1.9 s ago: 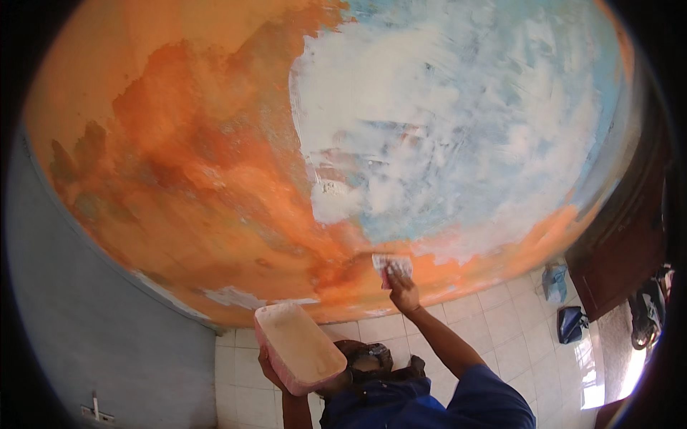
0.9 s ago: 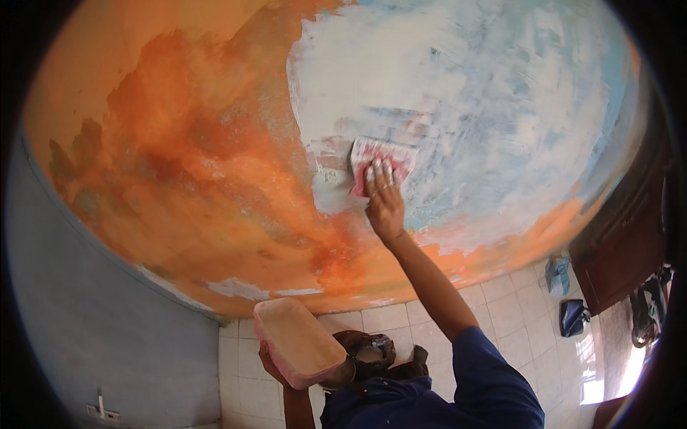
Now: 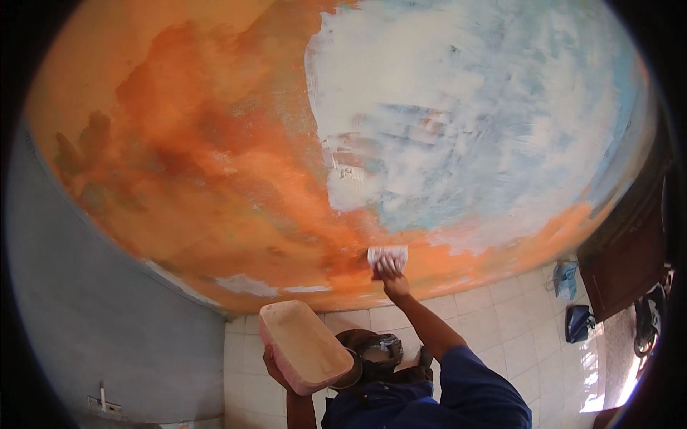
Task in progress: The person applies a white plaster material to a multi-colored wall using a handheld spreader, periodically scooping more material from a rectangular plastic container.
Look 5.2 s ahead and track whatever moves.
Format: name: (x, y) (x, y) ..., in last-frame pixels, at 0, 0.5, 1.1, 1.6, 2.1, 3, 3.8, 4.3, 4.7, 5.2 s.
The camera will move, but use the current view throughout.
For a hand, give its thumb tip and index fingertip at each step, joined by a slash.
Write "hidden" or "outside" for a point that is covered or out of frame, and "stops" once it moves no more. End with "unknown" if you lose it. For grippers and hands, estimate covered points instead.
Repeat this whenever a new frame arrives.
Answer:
red plastic plaster spreader: (388, 260) (372, 243) (383, 250) (389, 299) (401, 280) (382, 265) (364, 230) (371, 265) (384, 297) (400, 315)
pink rectangular plastic container: (305, 345) (297, 347) (301, 347) (348, 342) (331, 346) (295, 352) (294, 358) (291, 346) (321, 346) (355, 353)
left hand: (265, 347)/(281, 325) (257, 349)/(271, 327) (263, 347)/(277, 326) (309, 334)/(330, 317) (296, 346)/(312, 328) (261, 357)/(275, 338) (261, 357)/(277, 339) (256, 351)/(270, 332) (284, 341)/(304, 325) (318, 337)/(343, 323)
right hand: (386, 279)/(378, 268) (390, 236)/(384, 230) (401, 262)/(404, 255) (410, 320)/(407, 302) (418, 297)/(412, 285) (402, 272)/(392, 267) (363, 246)/(361, 228) (371, 278)/(366, 263) (398, 304)/(397, 296) (412, 305)/(403, 290)

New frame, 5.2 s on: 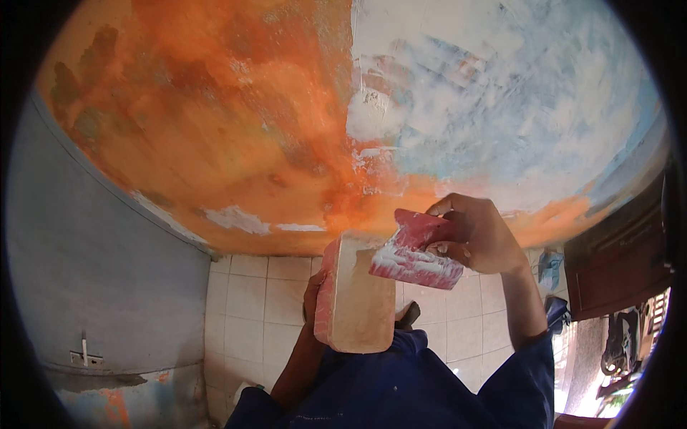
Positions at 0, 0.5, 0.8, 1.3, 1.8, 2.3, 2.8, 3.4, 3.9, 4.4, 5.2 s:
red plastic plaster spreader: (421, 251) (409, 248) (395, 278) (396, 239) (360, 289) (349, 294) (358, 293) (400, 261) (407, 248) (377, 270) (401, 247)
pink rectangular plastic container: (356, 294) (358, 288) (360, 283) (357, 286) (345, 285) (348, 288) (354, 286) (356, 276) (359, 269) (368, 278) (358, 271)
left hand: (320, 272)/(346, 259) (315, 273)/(342, 255) (317, 268)/(343, 251) (310, 269)/(336, 251) (301, 283)/(326, 262) (317, 278)/(332, 262) (327, 274)/(337, 264) (325, 273)/(339, 249) (317, 262)/(342, 243) (325, 272)/(350, 253) (315, 263)/(341, 246)
right hand: (435, 241)/(428, 224) (420, 237)/(405, 224) (410, 268)/(401, 260) (423, 238)/(414, 222) (378, 275)/(379, 269) (363, 290)/(364, 279) (374, 280)/(372, 276) (413, 256)/(407, 245) (416, 254)/(412, 248) (391, 276)/(389, 268) (417, 255)/(406, 240)

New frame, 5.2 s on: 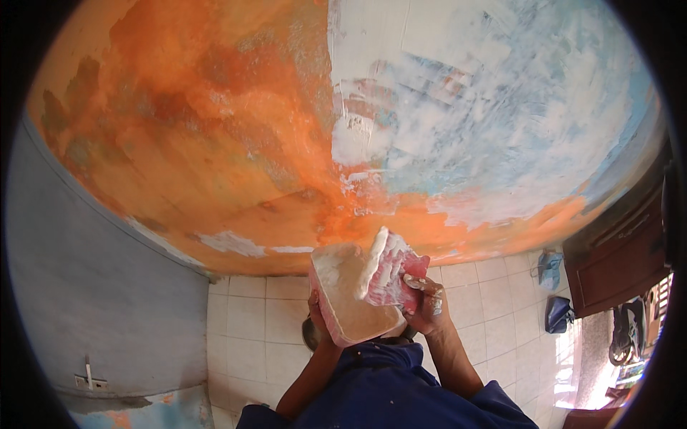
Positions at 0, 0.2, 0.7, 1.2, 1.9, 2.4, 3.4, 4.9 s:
red plastic plaster spreader: (393, 271) (391, 255) (417, 176) (390, 106) (397, 89) (386, 173) (360, 133) (364, 198)
pink rectangular plastic container: (352, 295) (345, 292) (334, 292) (311, 300) (308, 305) (298, 311) (305, 311) (292, 319)
left hand: (309, 290)/(334, 272) (305, 288)/(330, 269) (297, 291)/(321, 272) (280, 301)/(297, 279) (277, 313)/(280, 290) (270, 318)/(272, 297) (277, 324)/(274, 301) (263, 335)/(261, 317)
right hand: (409, 279)/(398, 264) (406, 267)/(398, 253) (423, 196)/(421, 183) (377, 144)/(372, 118) (397, 128)/(387, 95) (393, 195)/(384, 175) (349, 165)/(345, 139) (359, 218)/(352, 202)

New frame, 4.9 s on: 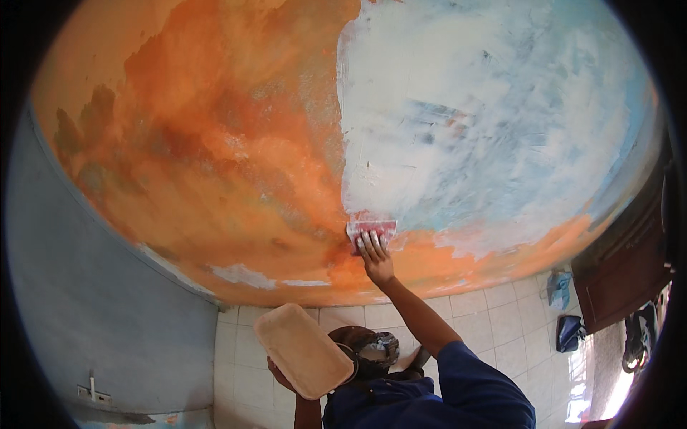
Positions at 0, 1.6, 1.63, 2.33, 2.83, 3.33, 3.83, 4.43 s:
red plastic plaster spreader: (371, 235) (377, 265) (374, 263) (368, 262) (366, 256) (373, 211) (420, 199) (385, 274)
pink rectangular plastic container: (303, 351) (297, 367) (297, 367) (297, 365) stops
left hand: (273, 365)/(272, 348) (270, 381)/(268, 363) (269, 382)/(267, 363) (269, 380)/(265, 362) (269, 378)/(262, 361) (263, 374)/(265, 354) (265, 368)/(263, 350) (269, 373)/(269, 354)
right hand: (367, 254)/(360, 239) (376, 283)/(369, 269) (375, 283)/(368, 268) (374, 281)/(364, 269) (364, 274)/(357, 261) (365, 235)/(360, 216) (420, 224)/(412, 208) (391, 292)/(382, 278)

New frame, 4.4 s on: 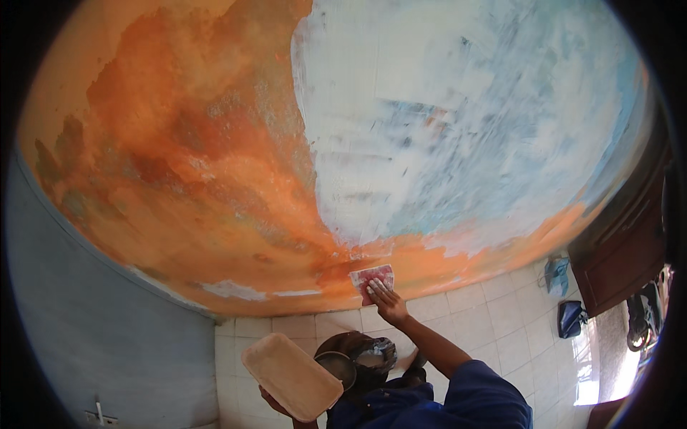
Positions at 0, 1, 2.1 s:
red plastic plaster spreader: (372, 282) (397, 175) (348, 169)
right hand: (380, 299)/(370, 286) (397, 201)/(383, 183) (339, 198)/(334, 174)

